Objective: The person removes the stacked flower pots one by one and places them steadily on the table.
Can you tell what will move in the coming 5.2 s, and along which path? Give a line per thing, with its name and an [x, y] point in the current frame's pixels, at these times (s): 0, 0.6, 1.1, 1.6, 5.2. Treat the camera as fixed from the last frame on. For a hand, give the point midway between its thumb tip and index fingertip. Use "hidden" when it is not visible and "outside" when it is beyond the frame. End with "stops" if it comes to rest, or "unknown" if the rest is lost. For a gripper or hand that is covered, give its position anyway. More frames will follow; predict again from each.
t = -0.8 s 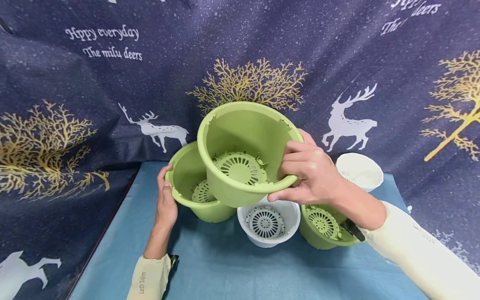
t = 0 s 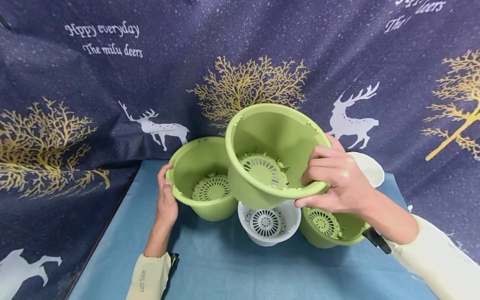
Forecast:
large green plastic flower pot: [276, 157] [292, 161] [311, 166] [331, 169] hidden
right hand: [300, 197] [317, 204] [334, 208] [357, 213] unknown

